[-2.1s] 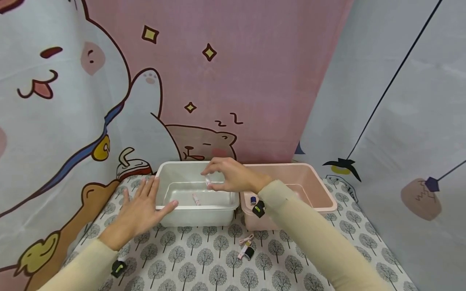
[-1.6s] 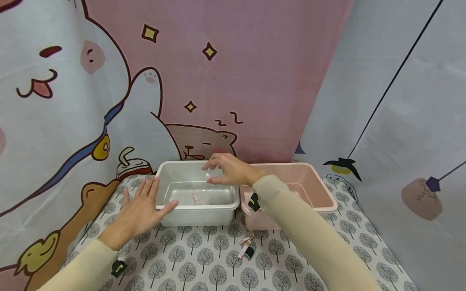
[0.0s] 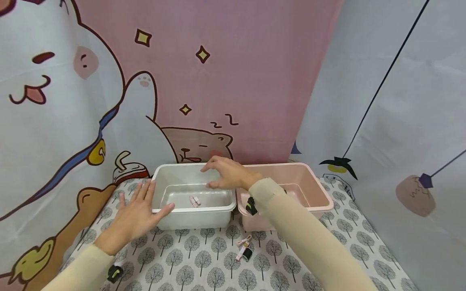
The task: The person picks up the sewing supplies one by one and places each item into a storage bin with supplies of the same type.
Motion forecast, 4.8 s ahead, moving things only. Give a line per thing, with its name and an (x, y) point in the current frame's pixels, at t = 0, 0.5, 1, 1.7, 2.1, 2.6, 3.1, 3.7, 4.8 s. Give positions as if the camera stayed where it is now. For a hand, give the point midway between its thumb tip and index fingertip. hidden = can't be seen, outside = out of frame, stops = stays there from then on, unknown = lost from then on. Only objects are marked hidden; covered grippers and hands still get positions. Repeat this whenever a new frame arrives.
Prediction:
right hand: (208, 179) (211, 181) (217, 188) (225, 199) (228, 205) (234, 214) (237, 226) (242, 240) (252, 242)

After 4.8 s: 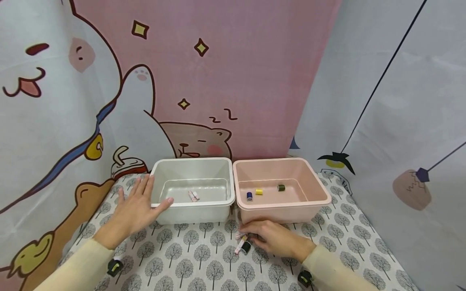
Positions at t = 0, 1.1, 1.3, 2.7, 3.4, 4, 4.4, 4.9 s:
pink and white needle case: (242, 234) (247, 235) (248, 235) (247, 233) (242, 212) (235, 191) (231, 182) (221, 172)
right hand: (250, 237) (254, 237) (255, 237) (250, 233) (245, 213) (239, 192) (236, 182) (226, 172)

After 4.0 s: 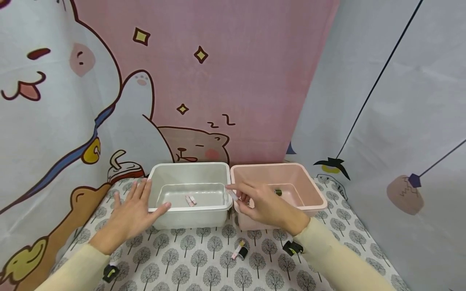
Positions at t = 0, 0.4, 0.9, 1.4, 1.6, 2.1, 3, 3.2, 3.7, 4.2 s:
pink and white needle case: (233, 195) (229, 186) (219, 176) (210, 168) (206, 165) (203, 163) (216, 195) stops
right hand: (237, 196) (234, 186) (224, 176) (214, 168) (210, 165) (207, 163) (209, 167) (211, 171) (218, 185) (225, 201)

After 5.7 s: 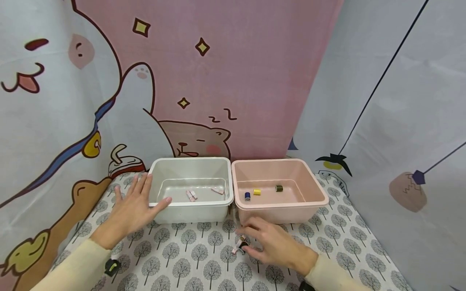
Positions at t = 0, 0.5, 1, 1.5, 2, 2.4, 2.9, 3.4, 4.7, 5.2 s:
black thread spool: (243, 247) (243, 247) (243, 247) (244, 247) (244, 247) (246, 247) (248, 243) (252, 231) (259, 193) (260, 185)
right hand: (244, 242) (245, 249) (246, 251) (245, 253) (246, 253) (247, 252) (250, 248) (255, 236) (261, 197) (262, 189)

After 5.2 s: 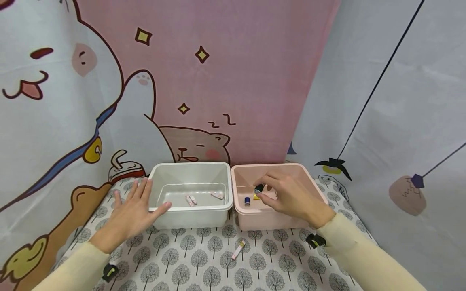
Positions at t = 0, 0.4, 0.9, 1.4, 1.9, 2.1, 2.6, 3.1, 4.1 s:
black thread spool: (259, 188) (257, 182) (252, 173) (246, 168) (241, 201) stops
right hand: (261, 192) (260, 184) (256, 174) (250, 169) (248, 168) (249, 170) (251, 177) (250, 188) (249, 221)

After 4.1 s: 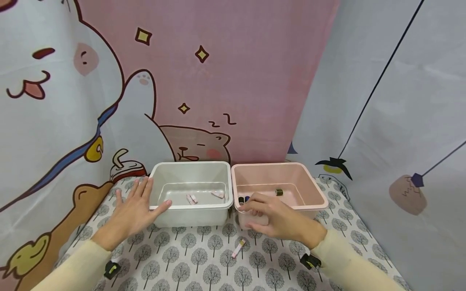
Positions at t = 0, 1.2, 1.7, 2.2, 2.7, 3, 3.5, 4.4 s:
pink and white needle case with gold tip: (238, 249) (238, 249) (238, 249) (238, 248) (239, 249) (239, 250) (237, 247) (226, 226)
right hand: (248, 219) (243, 250) (243, 251) (244, 251) (244, 252) (246, 252) (245, 249) (237, 229)

